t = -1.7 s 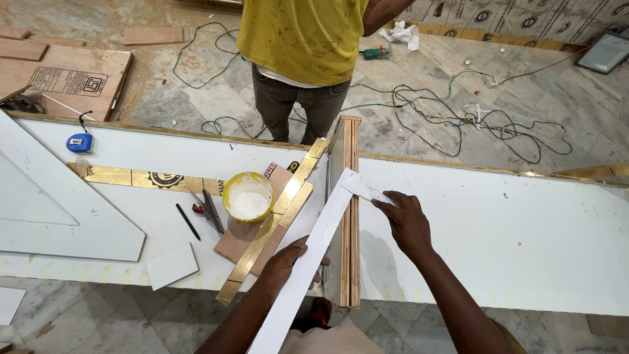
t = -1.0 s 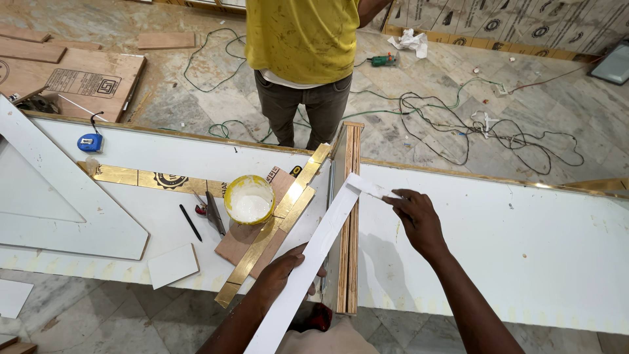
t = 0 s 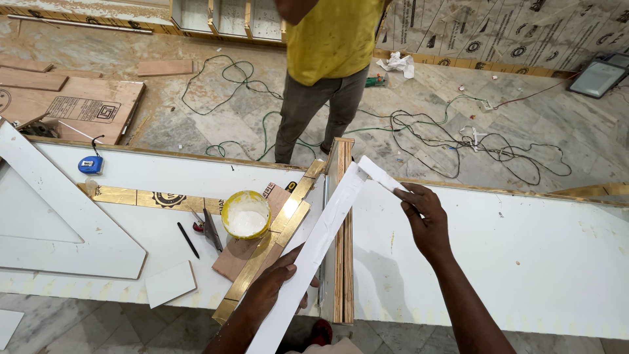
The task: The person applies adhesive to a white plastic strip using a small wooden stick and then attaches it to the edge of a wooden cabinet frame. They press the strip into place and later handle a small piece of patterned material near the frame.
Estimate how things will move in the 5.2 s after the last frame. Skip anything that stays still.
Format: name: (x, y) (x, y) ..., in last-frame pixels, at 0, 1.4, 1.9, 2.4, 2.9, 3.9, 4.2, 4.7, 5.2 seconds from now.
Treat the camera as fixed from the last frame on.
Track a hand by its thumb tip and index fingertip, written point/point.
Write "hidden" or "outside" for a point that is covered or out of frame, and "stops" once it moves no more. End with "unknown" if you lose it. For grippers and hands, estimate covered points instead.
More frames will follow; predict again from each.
long white plastic strip: (301, 274) (298, 272) (299, 271) (300, 272) (304, 265) (308, 261) (308, 262) (309, 259) (313, 256)
small flat glue spreader stick: (387, 181) (383, 183) (391, 179) (401, 178) (349, 220) (380, 179) (347, 201) (361, 204) (373, 184)
left hand: (292, 267)/(309, 248) (288, 267)/(309, 249) (288, 267)/(308, 247) (288, 265)/(308, 247) (296, 254)/(315, 232) (297, 253)/(316, 234) (299, 254)/(316, 233) stops
right hand: (402, 205)/(397, 191) (404, 193)/(400, 197) (406, 202)/(405, 191) (413, 202)/(412, 191) (364, 245)/(359, 231) (391, 201)/(389, 188) (370, 223)/(361, 209) (377, 223)/(371, 210) (380, 207)/(379, 193)

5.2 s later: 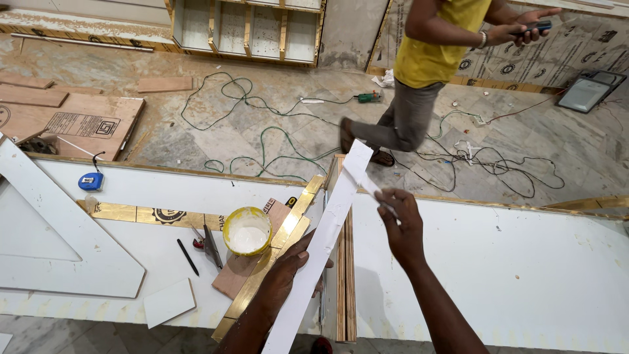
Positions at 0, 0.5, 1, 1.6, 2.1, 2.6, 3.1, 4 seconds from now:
long white plastic strip: (316, 258) (316, 255) (313, 252) (308, 247) (317, 246) (318, 245) (319, 243) (328, 237)
small flat glue spreader stick: (371, 188) (386, 169) (371, 196) (369, 220) (361, 211) (358, 196) (357, 195) (361, 220)
left hand: (305, 255)/(322, 234) (302, 254)/(319, 235) (299, 250)/(315, 230) (301, 232)/(313, 214) (311, 256)/(323, 231) (313, 257)/(322, 232) (312, 256)/(322, 234) (318, 266)/(328, 244)
right hand: (379, 209)/(377, 196) (399, 191)/(395, 179) (383, 212)/(376, 198) (385, 240)/(379, 226) (375, 229)/(368, 217) (375, 213)/(369, 200) (372, 212)/(365, 200) (377, 242)/(369, 229)

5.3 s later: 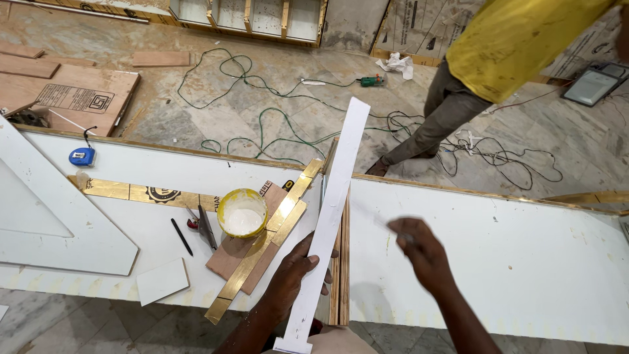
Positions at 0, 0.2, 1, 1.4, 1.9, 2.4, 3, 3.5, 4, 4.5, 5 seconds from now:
long white plastic strip: (328, 223) (328, 223) (326, 222) (322, 224) (323, 210) (316, 215) (313, 212) (308, 209) (310, 215) (302, 212) (224, 195)
small flat glue spreader stick: (383, 223) (369, 194) (380, 235) (339, 227) (341, 222) (318, 234) (333, 233) (354, 248) (331, 234) (345, 241) (283, 202)
left hand: (317, 258)/(321, 233) (318, 262)/(326, 235) (316, 265)/(321, 233) (314, 261)/(320, 234) (312, 258)/(318, 231) (308, 260)/(315, 240) (299, 268)/(306, 241) (296, 272)/(306, 241) (299, 270)/(307, 241) (292, 268)/(300, 239) (224, 264)/(228, 233)
right hand: (398, 240)/(390, 227) (386, 213)/(378, 199) (396, 253)/(386, 239) (365, 246)/(353, 233) (364, 241)/(354, 229) (352, 246)/(337, 235) (358, 248)/(344, 237) (375, 262)/(366, 248) (352, 253)/(339, 237) (365, 259)/(352, 246) (309, 202)/(307, 197)

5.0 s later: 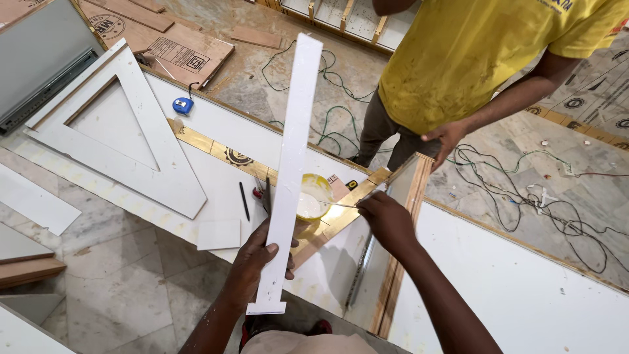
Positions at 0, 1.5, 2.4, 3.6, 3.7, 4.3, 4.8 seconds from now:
long white plastic strip: (289, 182) (315, 196) (354, 270) (389, 275) (390, 275) (395, 272) (402, 271)
small flat glue spreader stick: (337, 204) (366, 227) (418, 275) (377, 301) (377, 301) (370, 307) (390, 298)
left hand: (274, 247)/(281, 218) (289, 247)/(300, 223) (327, 290)/(340, 277) (311, 278)/(331, 289) (311, 277)/(331, 289) (313, 272)/(331, 280) (318, 270)/(333, 278)
right hand: (362, 211)/(361, 206) (390, 227)/(391, 238) (438, 293)/(426, 299) (369, 322)/(379, 308) (368, 321)/(378, 308) (361, 332)/(370, 315) (398, 332)/(391, 322)

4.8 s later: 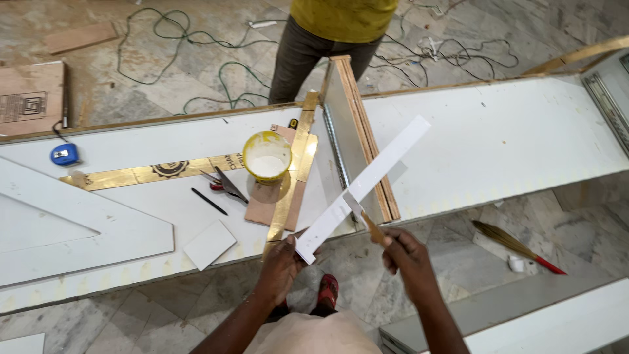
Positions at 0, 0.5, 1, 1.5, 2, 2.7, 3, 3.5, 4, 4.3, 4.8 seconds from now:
long white plastic strip: (362, 187) (375, 193) (371, 194) (369, 199) (374, 198) stops
small flat glue spreader stick: (365, 216) (282, 166) (281, 175) (298, 169) (384, 211) (366, 257) (371, 265) (374, 266) (356, 250) (384, 219) (364, 218)
left hand: (290, 236)/(308, 233) (305, 243)/(321, 242) (297, 247)/(318, 246) (298, 249)/(317, 249) (312, 256)/(323, 251) (317, 254)/(329, 250) (317, 253)/(328, 249) (316, 254)/(329, 250) (316, 254)/(329, 254) (313, 257)/(327, 256) (313, 262)/(326, 259)
right hand: (387, 239)/(376, 235) (292, 166)/(292, 165) (285, 170)/(288, 170) (313, 160)/(312, 167) (407, 233)/(394, 227) (374, 282)/(370, 266) (391, 277)/(386, 267) (396, 274)/(388, 273) (367, 274)/(364, 260) (390, 242)/(388, 229) (372, 241)/(370, 228)

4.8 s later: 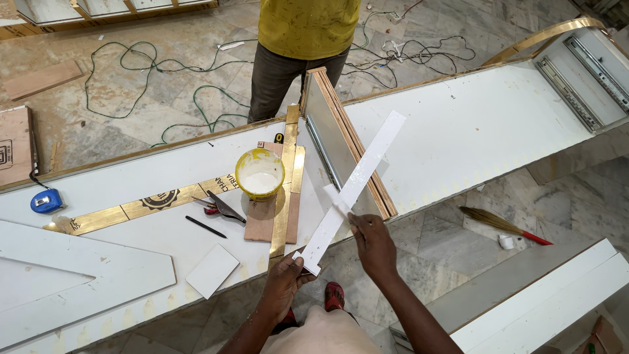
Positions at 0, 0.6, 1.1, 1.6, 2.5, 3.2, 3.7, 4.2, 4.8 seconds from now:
small flat glue spreader stick: (343, 206) (354, 219) (361, 222) (356, 212) (348, 242) (343, 246) (336, 245) (276, 182) (273, 184)
right hand: (354, 228)/(350, 215) (369, 235)/(361, 225) (370, 244)/(365, 228) (353, 230)/(351, 218) (361, 259)/(354, 243) (357, 267)/(350, 252) (355, 263)/(343, 250) (288, 180)/(288, 179) (280, 178)/(280, 177)

